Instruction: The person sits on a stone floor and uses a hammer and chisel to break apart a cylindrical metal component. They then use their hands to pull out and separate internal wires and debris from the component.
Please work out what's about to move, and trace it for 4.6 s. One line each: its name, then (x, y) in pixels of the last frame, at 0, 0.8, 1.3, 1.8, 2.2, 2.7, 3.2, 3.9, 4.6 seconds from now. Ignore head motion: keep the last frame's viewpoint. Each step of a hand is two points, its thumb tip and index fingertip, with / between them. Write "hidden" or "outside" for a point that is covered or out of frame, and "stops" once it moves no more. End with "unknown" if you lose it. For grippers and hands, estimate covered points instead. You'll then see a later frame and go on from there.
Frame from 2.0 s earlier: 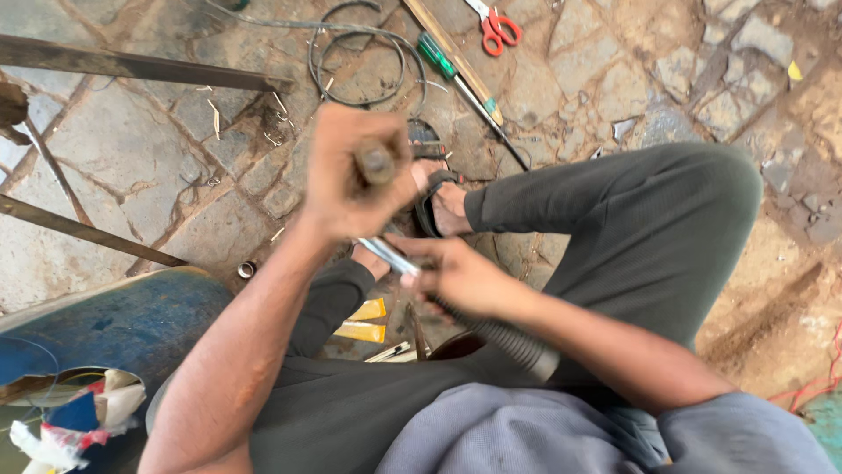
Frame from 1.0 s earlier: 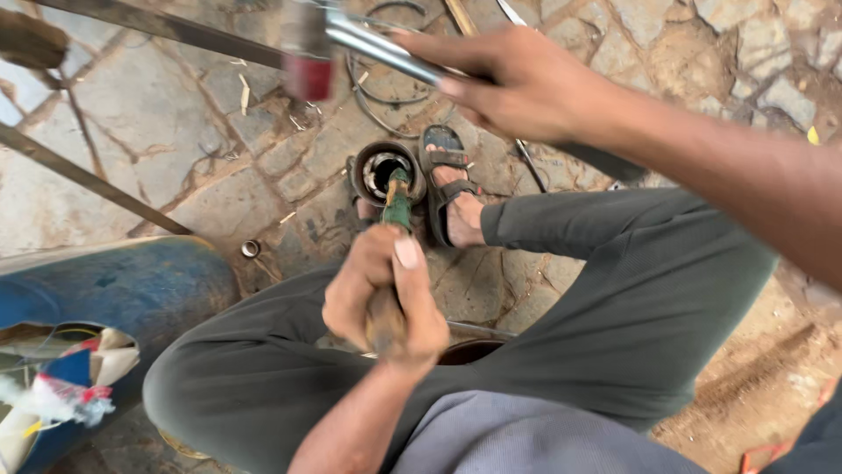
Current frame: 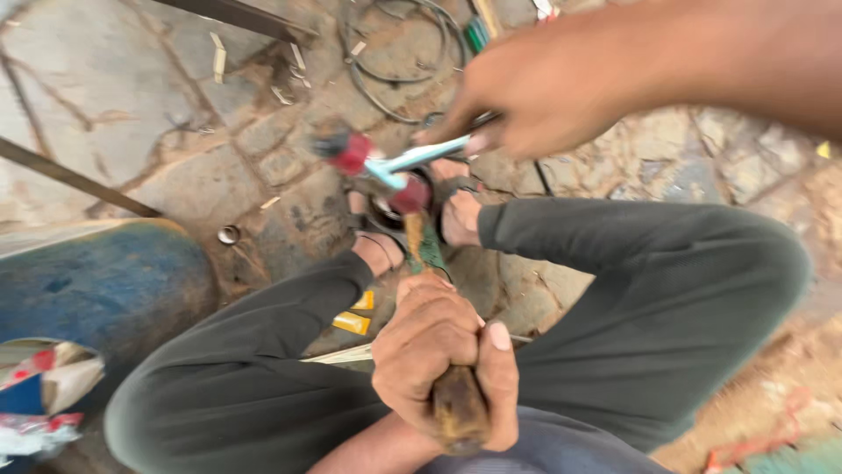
red-headed mallet with black grip: (410, 159) (599, 126) (591, 126) (585, 34) (455, 29) (427, 35) (425, 96) (387, 197) (537, 211)
wooden-handled chisel with green tape: (434, 290) (351, 341) (363, 310) (276, 200) (294, 199) (317, 216) (299, 235) (385, 249) (393, 283)
left hand: (480, 319)/(461, 356) (377, 332)/(356, 356) (383, 290)/(361, 321) (169, 237)/(250, 269) (256, 194)/(313, 227) (302, 222)/(340, 247) (262, 249)/(299, 276) (428, 298)/(415, 317) (453, 394)/(413, 381)
right hand: (493, 142)/(443, 141) (581, 125)/(578, 130) (574, 138)/(576, 133) (481, 133)/(473, 125) (434, 194)/(420, 201) (440, 191)/(429, 201) (435, 186)/(428, 200) (433, 183)/(413, 177) (504, 238)/(500, 212)

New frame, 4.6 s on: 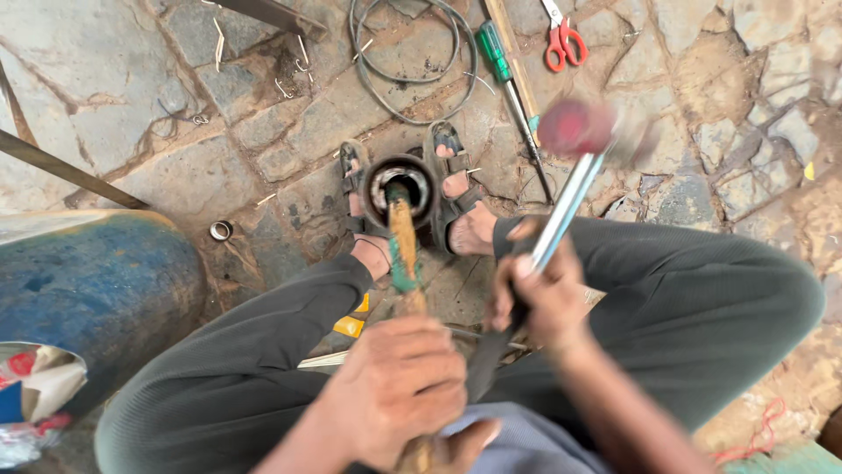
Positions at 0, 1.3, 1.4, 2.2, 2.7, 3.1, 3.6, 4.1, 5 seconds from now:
red-headed mallet with black grip: (555, 230) (494, 274) (500, 274) (499, 276) (529, 239) (529, 234) (514, 227) (523, 272) (474, 276)
wooden-handled chisel with green tape: (410, 303) (360, 224) (309, 211) (446, 282) (447, 251) (461, 262) (451, 272) (300, 232) (356, 230)
left hand: (471, 423)/(433, 409) (356, 264)/(320, 267) (303, 239)/(282, 250) (533, 329)/(509, 339) (545, 310)/(524, 303) (577, 329)/(549, 326) (557, 322)/(532, 330) (284, 178)/(305, 190) (419, 208)/(416, 187)
right hand: (522, 257)/(516, 228) (510, 287)/(489, 246) (516, 284)/(498, 243) (513, 283)/(484, 248) (553, 286)/(516, 301) (594, 278)/(521, 312) (567, 280)/(503, 309) (536, 275)/(494, 282) (483, 278)/(459, 300)

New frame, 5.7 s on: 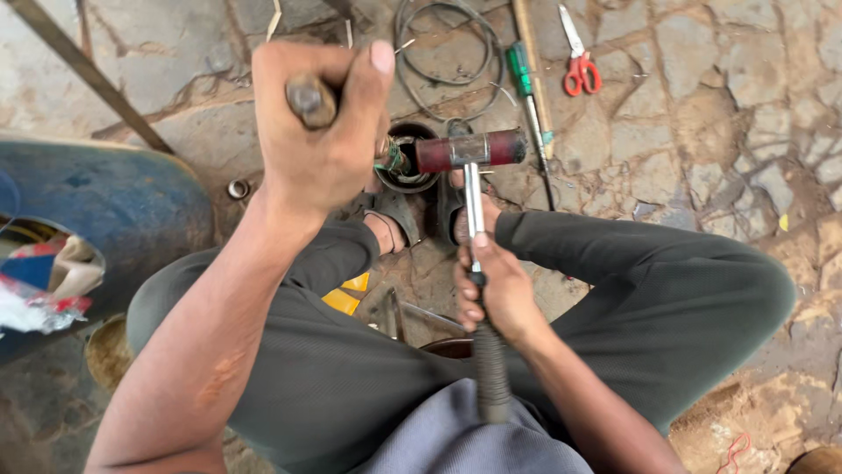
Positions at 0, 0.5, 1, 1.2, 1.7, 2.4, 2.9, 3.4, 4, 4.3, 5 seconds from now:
red-headed mallet with black grip: (475, 230) (517, 221) (512, 149) (509, 161) (475, 310) (498, 282) (672, 261) outside (616, 210) (615, 219) (615, 219)
wooden-handled chisel with green tape: (345, 128) (356, 121) (404, 199) (409, 199) (429, 175) (469, 124) (469, 285) outside (603, 198) (592, 198) (592, 198)
left hand: (399, 65)/(376, 116) (379, 71)/(365, 126) (412, 168)/(415, 218) (398, 180)/(412, 202) (499, 170)/(453, 184) (534, 129)/(496, 141) (397, 316)/(409, 336) (468, 181)/(424, 134) (443, 185)/(440, 166) (449, 199)/(447, 175) (405, 161)/(369, 126)
right hand: (477, 233)/(462, 260) (529, 214)/(510, 248) (519, 125)/(527, 176) (521, 159)/(535, 201) (467, 334)/(479, 340) (480, 290)/(489, 309) (606, 312)/(632, 292) outside (480, 231)/(484, 229) (478, 242)/(482, 242) (498, 181)/(501, 129)

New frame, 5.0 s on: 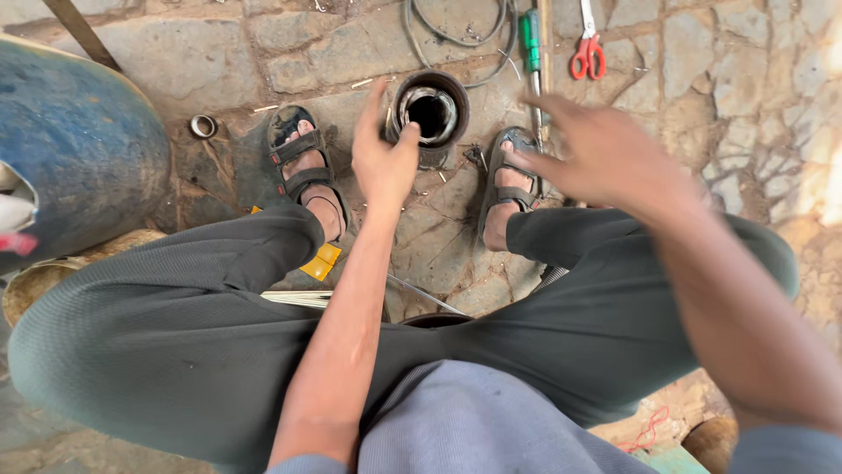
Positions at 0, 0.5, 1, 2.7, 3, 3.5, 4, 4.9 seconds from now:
cylindrical metal motor housing with wires: (428, 112) (439, 126) (437, 163) (413, 196) (424, 207) (459, 93) (446, 122) (447, 122)
left hand: (413, 121)/(379, 74) (424, 146)/(410, 94) (428, 184)/(414, 133) (415, 161)/(433, 176) (437, 197)/(422, 209) (460, 160)/(415, 87) (448, 144)/(421, 88) (418, 99)/(419, 60)
right hand: (516, 158)/(525, 101) (463, 138)/(479, 151) (462, 178)/(473, 177) (411, 143)/(411, 165) (398, 129)/(387, 156) (434, 128)/(442, 77) (426, 173)/(434, 106) (445, 136)/(474, 125)

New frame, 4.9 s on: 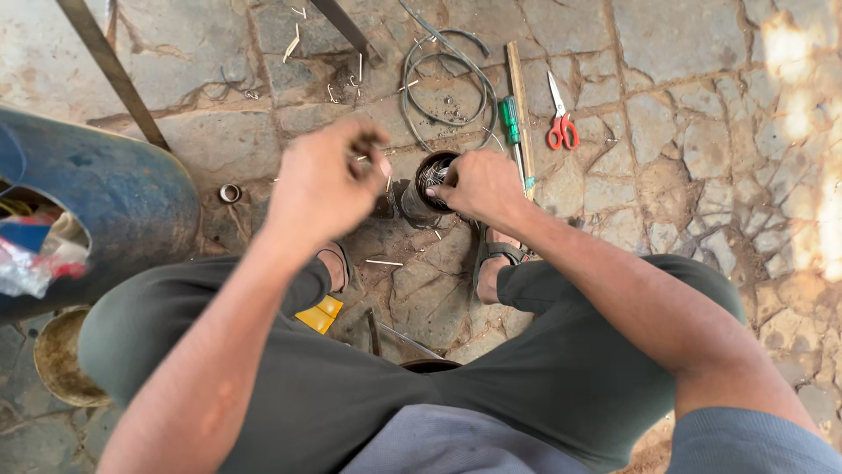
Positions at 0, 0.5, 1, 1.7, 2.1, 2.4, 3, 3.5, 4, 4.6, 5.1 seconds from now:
cylindrical metal motor housing with wires: (432, 187) (436, 190) (445, 180) (449, 185) (448, 188) (446, 188) (442, 190) (446, 192) (446, 187) stops
left hand: (392, 166)/(393, 139) (395, 213)/(396, 194) (450, 211)/(450, 194) (443, 194)/(441, 171) (425, 193)/(429, 179) (422, 171)/(422, 163) (425, 165)/(425, 156) (443, 173)/(442, 164) (447, 187)/(439, 174) (421, 174)/(428, 175) (450, 215)/(441, 185)
right hand: (430, 198)/(456, 189) (450, 197)/(458, 190) (464, 200)/(487, 202) (487, 220)/(460, 196) (490, 176)/(478, 161) (468, 178)/(459, 171) (466, 182)/(464, 177) (456, 161)/(467, 177) (477, 150)/(471, 166) (471, 210)/(469, 191) (466, 201)/(465, 192)

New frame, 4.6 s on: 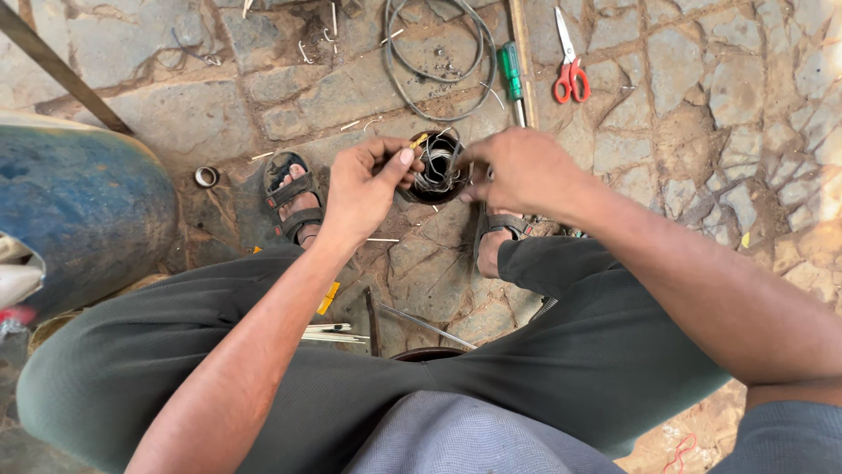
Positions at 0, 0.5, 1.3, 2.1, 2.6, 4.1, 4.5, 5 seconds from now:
left hand: (408, 153)/(416, 152) (442, 200)/(431, 167) (426, 180)/(409, 166) (440, 168)/(428, 154) (438, 159)/(424, 146) (427, 169)/(416, 156) (434, 156)/(420, 144) (432, 158)/(421, 145)
right hand: (466, 191)/(464, 169) (461, 179)/(460, 167) (464, 136)/(474, 165) (462, 148)/(474, 153) (471, 181)/(478, 165) (472, 154)/(455, 140) (474, 157)/(455, 130) (484, 103)/(489, 84)

